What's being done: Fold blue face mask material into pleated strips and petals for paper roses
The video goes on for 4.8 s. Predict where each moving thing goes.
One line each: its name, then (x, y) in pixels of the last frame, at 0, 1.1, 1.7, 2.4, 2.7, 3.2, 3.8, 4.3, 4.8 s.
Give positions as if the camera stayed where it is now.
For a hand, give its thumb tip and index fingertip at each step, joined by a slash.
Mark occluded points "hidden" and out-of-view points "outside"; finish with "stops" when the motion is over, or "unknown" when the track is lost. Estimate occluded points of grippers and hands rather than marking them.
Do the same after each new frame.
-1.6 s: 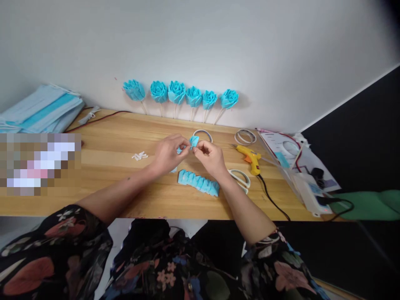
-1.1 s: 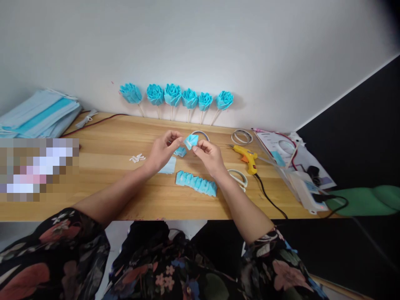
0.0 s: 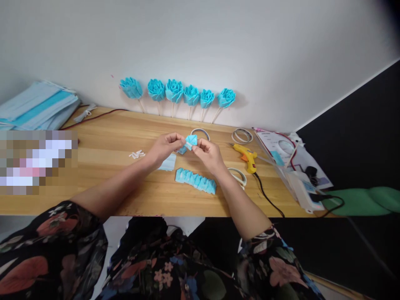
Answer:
left hand: (187, 141)/(183, 145) (189, 145)/(185, 149) (186, 144)/(183, 146) (187, 144)/(187, 146) (188, 144)/(187, 145) (185, 144)/(186, 147) (160, 119)/(158, 122) (132, 146)/(131, 151) (132, 150)/(131, 152)
right hand: (192, 148)/(196, 153) (192, 146)/(193, 149) (189, 150)/(192, 152) (192, 146)/(193, 150) (192, 147)/(192, 151) (192, 147)/(192, 151) (197, 141)/(197, 144) (194, 143)/(194, 143) (193, 144)/(191, 142)

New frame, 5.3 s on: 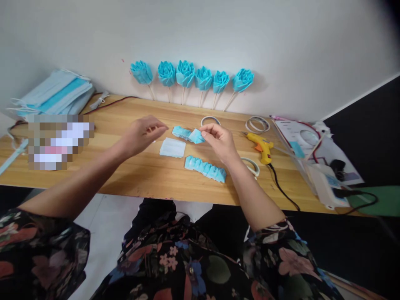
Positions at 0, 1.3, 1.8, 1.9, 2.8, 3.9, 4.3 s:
folded blue mask petal: (196, 136) (210, 121) (209, 126) (208, 128) (199, 141) stops
short blue pleated petal strip: (182, 133) (182, 133) (187, 134) (189, 127) (187, 133) (187, 136) (190, 137)
right hand: (202, 133)/(200, 131) (216, 120)/(215, 122) (216, 122)/(215, 123) (215, 125)/(214, 125) (202, 136)/(202, 121) (201, 138)/(199, 123) (203, 132)/(199, 125)

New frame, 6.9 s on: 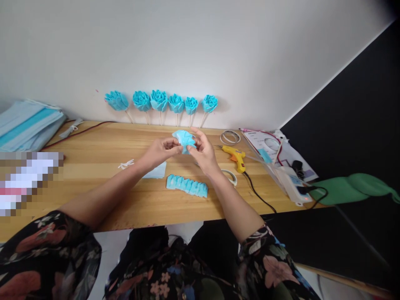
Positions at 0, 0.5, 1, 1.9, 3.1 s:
short blue pleated petal strip: (184, 140) (183, 141) (179, 139) (173, 149) (167, 154)
left hand: (184, 148)/(181, 151) (182, 144)/(179, 151) (170, 132)/(169, 135) (171, 139)/(172, 131) (165, 140)/(173, 142)
right hand: (186, 146)/(189, 128) (188, 145)/(190, 129) (184, 147)/(187, 132) (178, 154)/(178, 138) (195, 140)/(197, 153)

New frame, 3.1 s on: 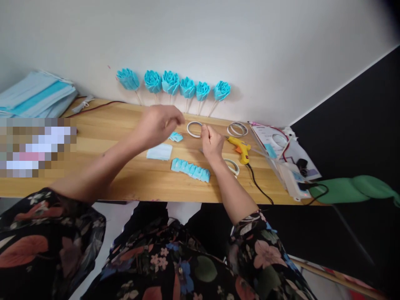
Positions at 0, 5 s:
right hand: (204, 126)/(204, 140) (192, 134)/(190, 137)

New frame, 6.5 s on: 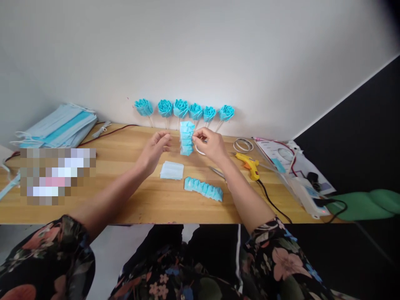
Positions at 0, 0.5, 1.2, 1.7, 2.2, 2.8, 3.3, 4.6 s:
short blue pleated petal strip: (186, 138) (187, 147) (188, 152) (188, 154) (187, 153) (190, 154) (191, 156) (190, 152)
left hand: (171, 134)/(172, 135) (183, 142)/(181, 151) (187, 147)/(182, 156) (187, 149)/(182, 155) (185, 146)/(182, 154) (189, 149)/(182, 157) (187, 146)/(184, 157) (190, 148)/(184, 158)
right hand: (194, 138)/(193, 139) (196, 143)/(192, 139) (191, 149)/(198, 155) (194, 148)/(197, 155) (193, 148)/(194, 153) (194, 148)/(200, 156) (194, 146)/(198, 152) (193, 146)/(195, 153)

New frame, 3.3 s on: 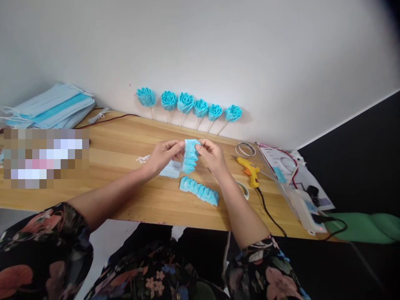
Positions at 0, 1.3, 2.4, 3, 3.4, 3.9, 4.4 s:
short blue pleated petal strip: (191, 155) (192, 152) (185, 139) (181, 133) (180, 132) (181, 154) (181, 154)
left hand: (187, 144)/(183, 155) (190, 147)/(182, 156) (185, 143)/(180, 151) (185, 145)/(179, 145) (184, 146)/(180, 144) (161, 131)/(153, 118) (167, 134)/(161, 122)
right hand: (195, 145)/(199, 152) (194, 145)/(195, 152) (194, 145)/(194, 154) (192, 146)/(192, 154) (192, 147)/(193, 153) (200, 146)/(197, 145) (222, 142)/(218, 141)

